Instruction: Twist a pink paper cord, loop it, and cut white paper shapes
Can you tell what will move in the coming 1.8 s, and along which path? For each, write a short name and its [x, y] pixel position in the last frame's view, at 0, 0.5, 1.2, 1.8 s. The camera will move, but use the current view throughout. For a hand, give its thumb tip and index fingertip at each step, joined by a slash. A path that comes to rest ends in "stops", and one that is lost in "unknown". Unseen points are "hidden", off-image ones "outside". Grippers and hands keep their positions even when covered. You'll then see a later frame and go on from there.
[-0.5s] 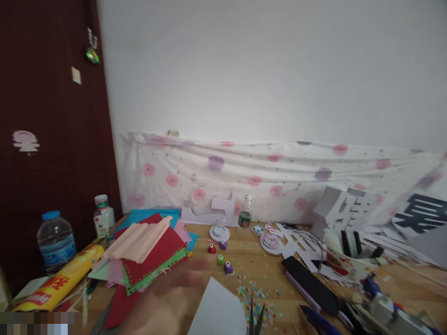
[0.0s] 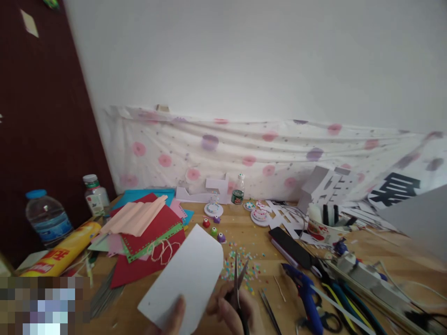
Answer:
black-handled scissors: hidden [234, 319] [224, 325] [222, 328]

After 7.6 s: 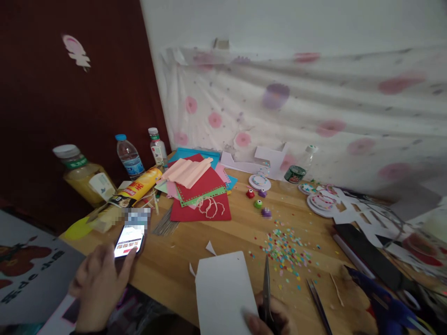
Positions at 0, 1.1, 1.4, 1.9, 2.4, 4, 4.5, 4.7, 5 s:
white paper sheet: hidden [197, 260] [207, 264] [214, 260] [214, 264] [212, 283] [211, 285] [223, 304] [228, 312]
black-handled scissors: hidden hidden hidden hidden hidden [248, 323] [258, 314] [260, 308] [256, 307]

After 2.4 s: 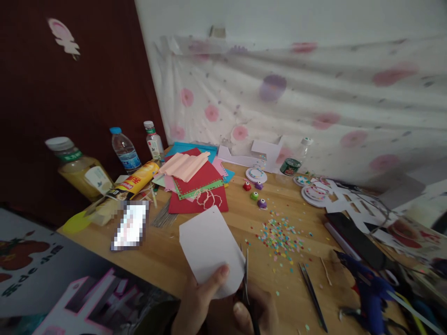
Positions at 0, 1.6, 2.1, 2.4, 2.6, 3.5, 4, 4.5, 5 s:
white paper sheet: [212, 251] [210, 268] [209, 270] [221, 286] [225, 292] [208, 270] [211, 260] [212, 264] [210, 271]
black-handled scissors: hidden [244, 301] [253, 293] [254, 288] [251, 287] [238, 283] [240, 285] [243, 287] [245, 288]
left hand: [224, 264]/[222, 261] [223, 288]/[225, 275] [220, 297]/[223, 280] unknown

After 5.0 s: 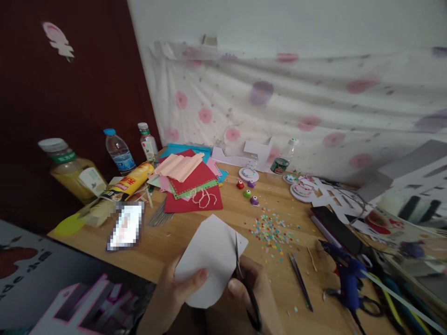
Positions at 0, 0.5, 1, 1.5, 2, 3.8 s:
white paper sheet: [208, 261] [202, 271] [198, 276] [157, 286] [159, 280] hidden
black-handled scissors: [240, 274] [233, 276] [231, 275] [222, 280] hidden hidden
left hand: [210, 263]/[204, 251] [198, 273]/[195, 260] [197, 279]/[195, 263] [158, 287]/[159, 271] [156, 284]/[155, 271] unknown
right hand: [225, 280]/[222, 274] [220, 288]/[221, 247] [219, 283]/[217, 251] [205, 287]/[207, 264] unknown

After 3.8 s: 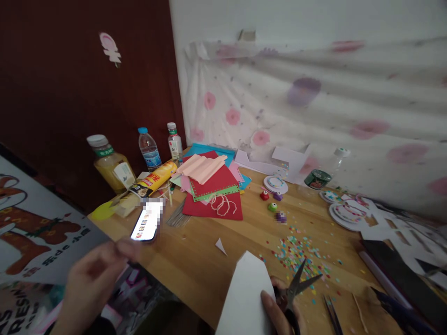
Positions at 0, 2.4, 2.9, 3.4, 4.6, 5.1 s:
white paper sheet: hidden hidden [248, 291] [245, 289] hidden [238, 290]
black-handled scissors: hidden hidden [290, 290] [286, 287] hidden [281, 289]

